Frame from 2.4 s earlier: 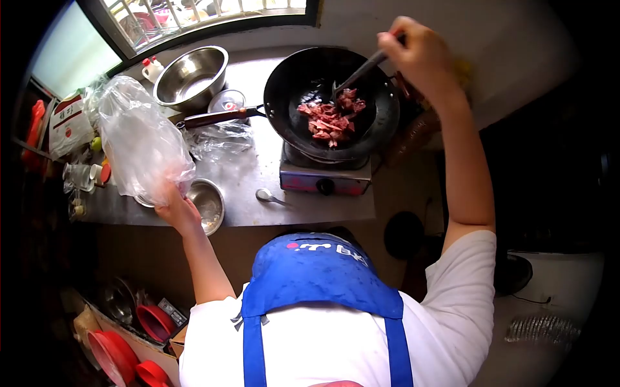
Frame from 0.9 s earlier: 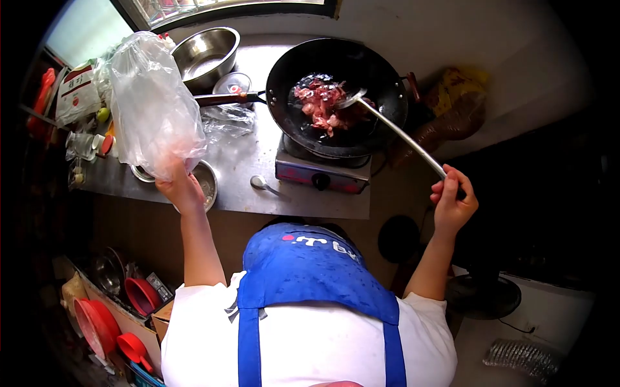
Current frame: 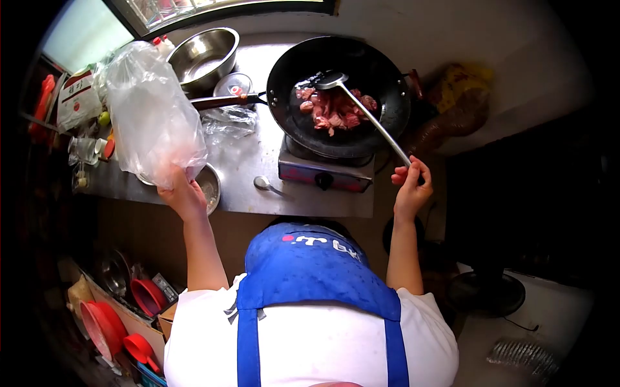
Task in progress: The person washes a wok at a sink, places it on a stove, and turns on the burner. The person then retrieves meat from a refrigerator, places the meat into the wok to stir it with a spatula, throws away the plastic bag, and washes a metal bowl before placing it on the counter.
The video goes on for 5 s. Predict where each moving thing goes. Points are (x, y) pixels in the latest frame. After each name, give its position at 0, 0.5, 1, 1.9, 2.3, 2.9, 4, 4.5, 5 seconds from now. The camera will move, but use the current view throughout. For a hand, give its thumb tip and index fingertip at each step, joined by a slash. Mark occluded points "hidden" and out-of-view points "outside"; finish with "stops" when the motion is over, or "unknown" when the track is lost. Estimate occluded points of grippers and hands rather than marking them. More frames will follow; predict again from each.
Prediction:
translucent plastic bag: (155, 114) (350, 142) (381, 343) outside outside outside outside hidden hidden
left hand: (176, 165)/(167, 156) (304, 175)/(307, 166) (345, 339)/(351, 343) outside outside outside outside outside outside
right hand: (416, 164)/(411, 157) (399, 234)/(425, 228) (353, 353)/(384, 359) outside outside outside outside outside outside

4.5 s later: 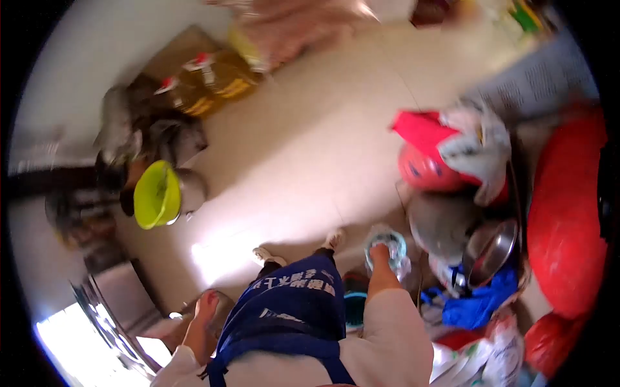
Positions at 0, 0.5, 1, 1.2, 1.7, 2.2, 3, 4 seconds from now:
large steel wok lid: (128, 349) (128, 349) (128, 349) (128, 349) (128, 349) (128, 349) (126, 347) (107, 335)
left hand: (216, 298)/(213, 291) (207, 318)/(207, 315) (160, 302)/(164, 301) (150, 306)/(154, 307) (134, 324)/(138, 325) (124, 347)/(126, 347) (122, 349)/(123, 351) (102, 336)/(103, 337)
right hand: (373, 247)/(375, 248) (276, 215)/(279, 215) (165, 226)/(170, 225) (145, 209)/(149, 206) (113, 256)/(115, 254) (112, 288)/(113, 286) (113, 325)/(115, 324) (109, 328)/(111, 329)

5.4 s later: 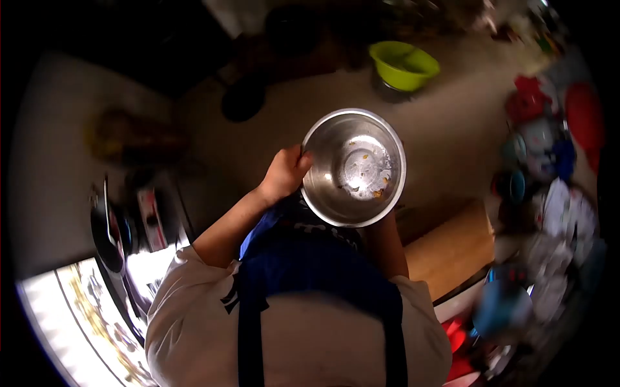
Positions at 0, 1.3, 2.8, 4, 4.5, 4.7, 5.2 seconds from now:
small steel bowl: (353, 167) (500, 35) (550, 27) hidden hidden hidden hidden
left hand: (309, 156)/(301, 163) (483, 28)/(483, 32) (542, 22)/(542, 23) unknown
right hand: (391, 148)/(360, 136) (532, 84)/(525, 78) (550, 58)/(548, 58) unknown

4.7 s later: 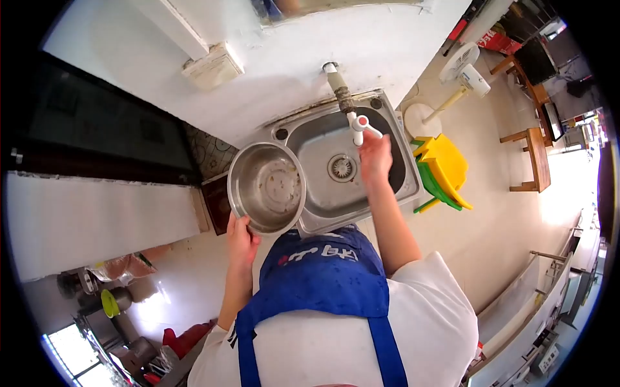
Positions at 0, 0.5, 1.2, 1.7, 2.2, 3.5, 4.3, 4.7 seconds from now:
small steel bowl: (266, 189) (266, 192) (299, 194) (267, 167) (291, 184) (270, 172) (242, 179) (203, 223)
white faucet lever with red dot: (368, 127) (368, 127) (368, 127) (368, 127) (368, 127) (368, 127) (356, 117) (382, 111)
left hand: (245, 216)/(248, 204) (244, 218)/(248, 207) (270, 201)/(272, 193) (244, 188)/(247, 179) (264, 198)/(266, 188) (244, 185)/(245, 176) (228, 210)/(233, 204) (186, 245)/(189, 235)
right hand: (373, 136)/(364, 134) (348, 139)/(346, 144) (323, 157)/(297, 163) (354, 133)/(349, 135) (332, 176)/(330, 174) (348, 154)/(347, 153) (353, 126)/(358, 126) (351, 179)/(355, 167)

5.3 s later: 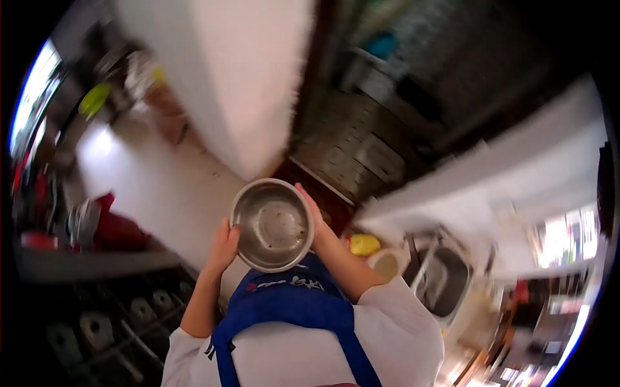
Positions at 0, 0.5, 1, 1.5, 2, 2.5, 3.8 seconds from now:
small steel bowl: (272, 224) (138, 183) (99, 226) (67, 151) (58, 160) (53, 115) (51, 96)
left hand: (236, 226)/(235, 225) (125, 211)/(125, 211) (101, 244)/(102, 242) (62, 166)/(64, 164) (55, 169)/(57, 169) (48, 123)/(49, 124) (48, 102)/(49, 101)
right hand: (296, 189)/(275, 194) (149, 161)/(145, 179) (136, 193)/(134, 193) (125, 132)/(129, 131) (76, 138)/(78, 139) (81, 109)/(83, 109) (88, 95)/(89, 96)

